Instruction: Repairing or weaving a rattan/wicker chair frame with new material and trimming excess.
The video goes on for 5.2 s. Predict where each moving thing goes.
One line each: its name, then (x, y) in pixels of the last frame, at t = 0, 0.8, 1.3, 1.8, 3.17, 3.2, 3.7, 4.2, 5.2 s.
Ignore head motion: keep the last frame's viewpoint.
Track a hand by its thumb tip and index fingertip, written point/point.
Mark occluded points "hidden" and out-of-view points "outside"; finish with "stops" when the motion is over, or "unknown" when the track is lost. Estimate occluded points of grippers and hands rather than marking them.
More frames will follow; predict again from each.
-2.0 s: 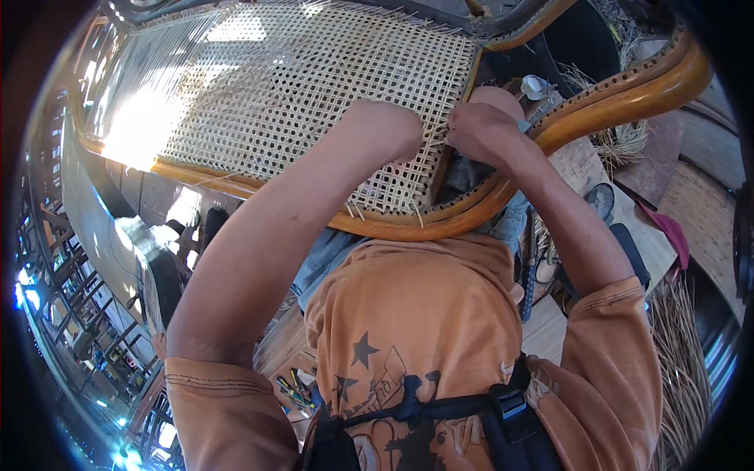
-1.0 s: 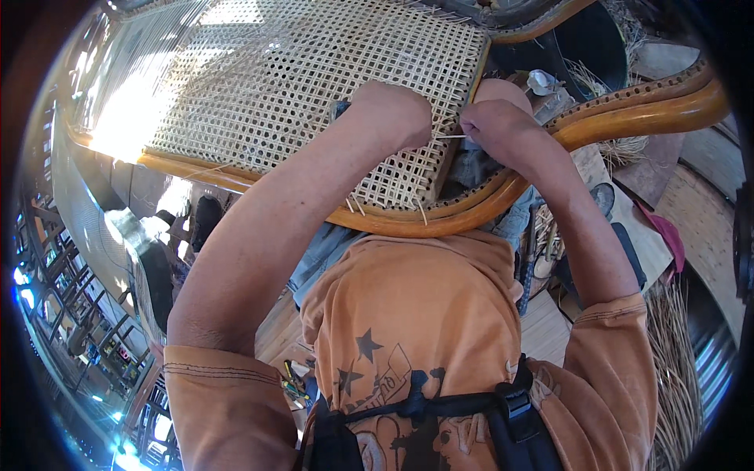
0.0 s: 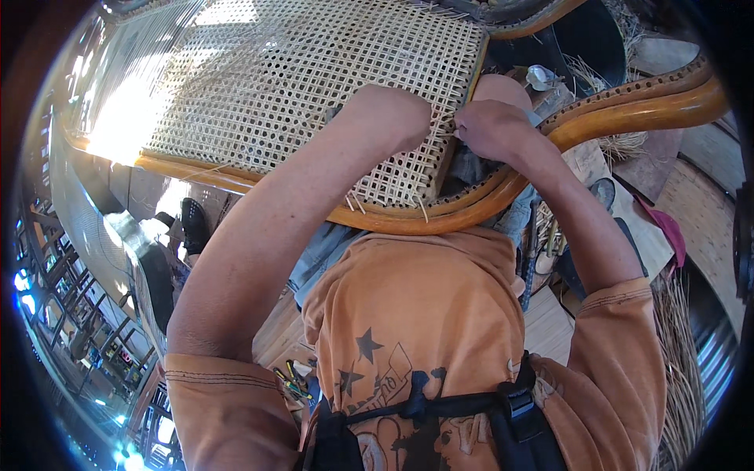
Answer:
knife with dark wrapped handle: (337, 114) (395, 130) (340, 120) (294, 133) (324, 158) (324, 157) (330, 166) (355, 150) (312, 203)
left hand: (416, 133)/(400, 126) (389, 133)/(361, 131) (402, 138)/(398, 138) (378, 137)/(356, 134) (393, 156)/(383, 155) (394, 156)/(383, 156) (336, 164)/(307, 163) (367, 164)/(347, 169) (320, 206)/(304, 210)
right hand: (465, 131)/(471, 131) (437, 132)/(442, 131) (448, 138)/(454, 142) (444, 132)/(436, 125) (433, 141)/(446, 141) (433, 142)/(444, 141) (447, 116)/(449, 110) (478, 127)/(482, 125) (498, 100)/(490, 98)

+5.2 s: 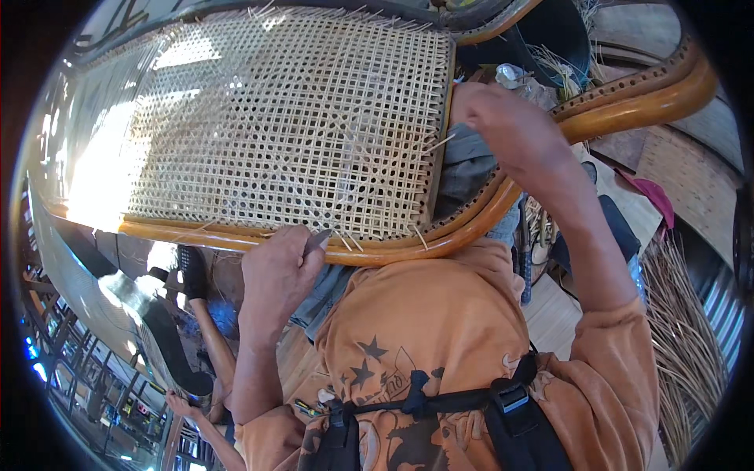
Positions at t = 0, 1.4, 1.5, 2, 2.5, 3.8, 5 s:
knife with dark wrapped handle: (310, 245) (392, 152) (410, 141) (413, 151) (402, 148) (404, 141) (410, 135)
thin glue applicator stick: hidden hidden hidden hidden (511, 99) (451, 134) hidden
left hand: (318, 247)/(303, 252) (410, 151)/(398, 150) (421, 146)/(409, 148) (432, 155)/(421, 161) (432, 148)/(424, 161) (431, 145)/(425, 156) (427, 146)/(416, 162)
right hand: (480, 117)/(472, 115) (536, 99)/(531, 94) (523, 92)/(521, 87) (537, 91)/(533, 89) (542, 102)/(533, 85) (471, 116)/(465, 119) (551, 93)/(547, 87)

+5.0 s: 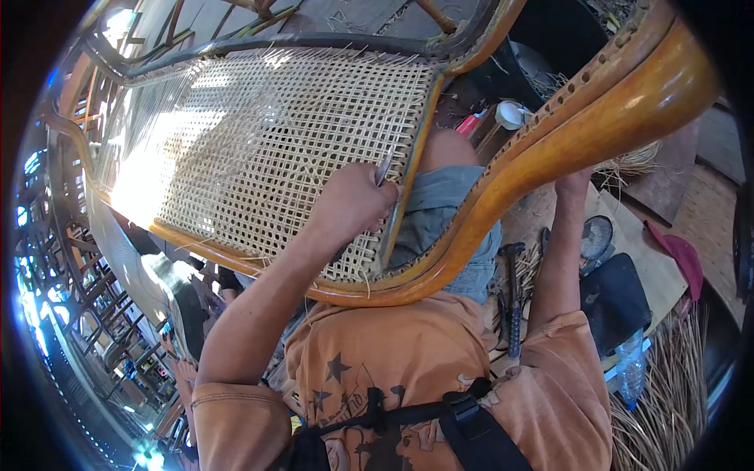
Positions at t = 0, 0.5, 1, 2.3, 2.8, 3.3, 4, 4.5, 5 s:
knife with dark wrapped handle: (378, 180) (334, 219) (341, 230) (336, 255) (255, 204) (423, 186) (430, 193) (411, 156) (313, 278)
short rattan strand: hidden hidden (395, 193) (415, 194) hidden hidden hidden hidden hidden
left hand: (394, 192)/(384, 207) (356, 218)/(333, 219) (335, 240)/(326, 235) (330, 259)/(321, 256) (210, 170)/(291, 170) (316, 260)/(328, 244) (328, 263)/(328, 268) (271, 297)/(286, 277) (296, 242)/(333, 260)
right hand: (564, 127)/(560, 120) (577, 134)/(579, 125) (408, 191)/(409, 184) (414, 193)/(424, 190) (281, 206)/(300, 199) (430, 199)/(440, 175) (440, 199)/(447, 185) (421, 212)/(434, 173) (508, 264)/(508, 255)

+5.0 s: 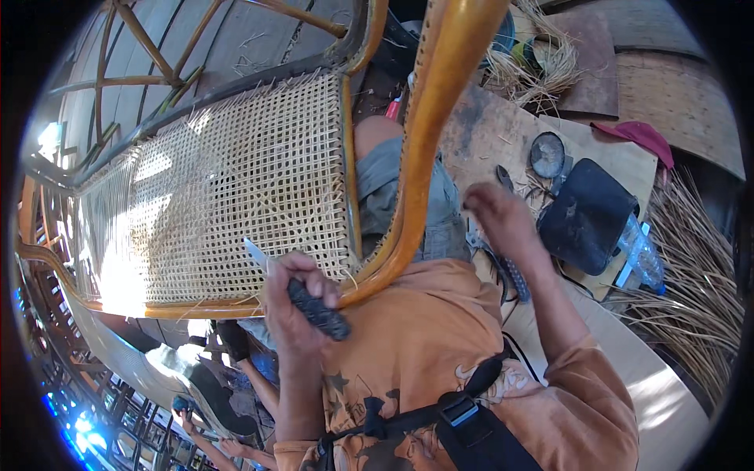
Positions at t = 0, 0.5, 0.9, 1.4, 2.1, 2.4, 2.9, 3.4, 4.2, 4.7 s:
knife with dark wrapped handle: (297, 291) (335, 252) (361, 227) (364, 225) (368, 223) (363, 231) (364, 248) (304, 313) (284, 289) (283, 286)
small rattan peg: hidden hidden hidden (365, 145) (347, 185) (344, 188) hidden hidden hidden hidden
left hand: (270, 264)/(308, 268) (338, 271)/(329, 253) (355, 241)/(336, 206) (359, 241)/(337, 199) (351, 239)/(341, 198) (356, 249)/(336, 207) (357, 259)/(343, 227) (314, 307)/(312, 305) (286, 290)/(284, 280) (285, 288)/(286, 280)
right hand: (470, 210)/(466, 203) (496, 194)/(500, 192) (510, 190)/(508, 183) (366, 135)/(368, 136) (355, 178)/(348, 173) (363, 156)/(357, 151) (510, 168)/(510, 165) (500, 192)/(497, 182) (365, 165)/(357, 159) (367, 164)/(360, 155)

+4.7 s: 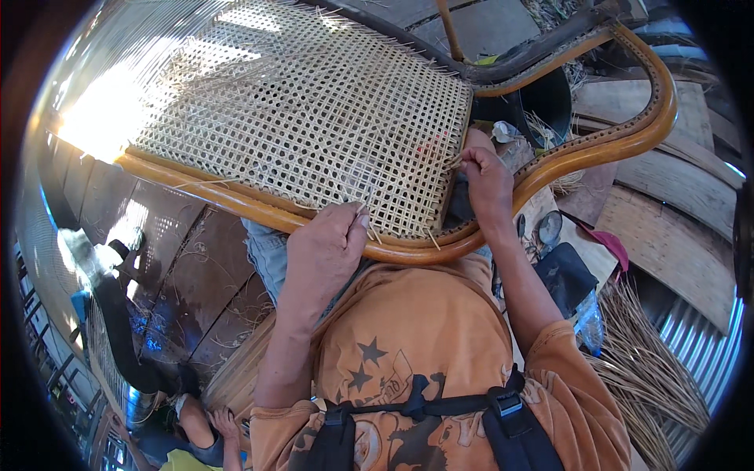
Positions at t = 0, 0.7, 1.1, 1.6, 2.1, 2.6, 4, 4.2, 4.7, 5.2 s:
knife with dark wrapped handle: (356, 217) (355, 212) (354, 213) (353, 210) (328, 220) (324, 188) (344, 182) (342, 191) (340, 200) (293, 218)
left hand: (363, 220)/(359, 214) (362, 216)/(355, 218) (363, 217)/(355, 225) (361, 216)/(349, 229) (334, 221)/(331, 216) (326, 195)/(319, 214) (395, 196)/(384, 196) (395, 202)/(387, 199) (352, 198)/(324, 207) (327, 202)/(290, 223)
right hand: (468, 163)/(465, 154) (463, 173)/(458, 161) (462, 166)/(464, 156) (458, 166)/(459, 163) (387, 188)/(385, 182) (401, 176)/(401, 173) (423, 184)/(420, 185) (426, 184)/(425, 184) (424, 183)/(419, 180) (372, 206)/(368, 202)

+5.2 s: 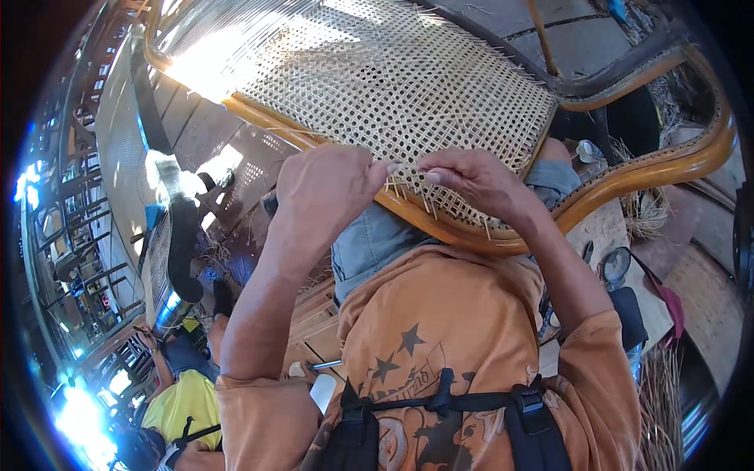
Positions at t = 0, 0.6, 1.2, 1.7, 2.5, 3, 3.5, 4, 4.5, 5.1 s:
knife with dark wrapped handle: (359, 174) (388, 155) (390, 156) (361, 148) (343, 159) (349, 163) (308, 170) (341, 173) (287, 136) (237, 103)
left hand: (390, 166)/(357, 179) (443, 172)/(437, 173) (450, 175)/(439, 172) (366, 146)/(342, 160) (351, 154)/(345, 163) (351, 158)/(347, 164) (318, 160)/(313, 166) (351, 162)/(345, 172) (303, 142)/(308, 152) (245, 97)/(237, 101)
right hand: (432, 181)/(432, 179) (489, 177)/(493, 179) (477, 181)/(481, 180) (452, 164)/(454, 160) (394, 165)/(409, 168) (433, 119)/(452, 122) (592, 268)/(595, 266) (561, 268)/(565, 271) (544, 223)/(544, 231) (538, 227)/(536, 232)

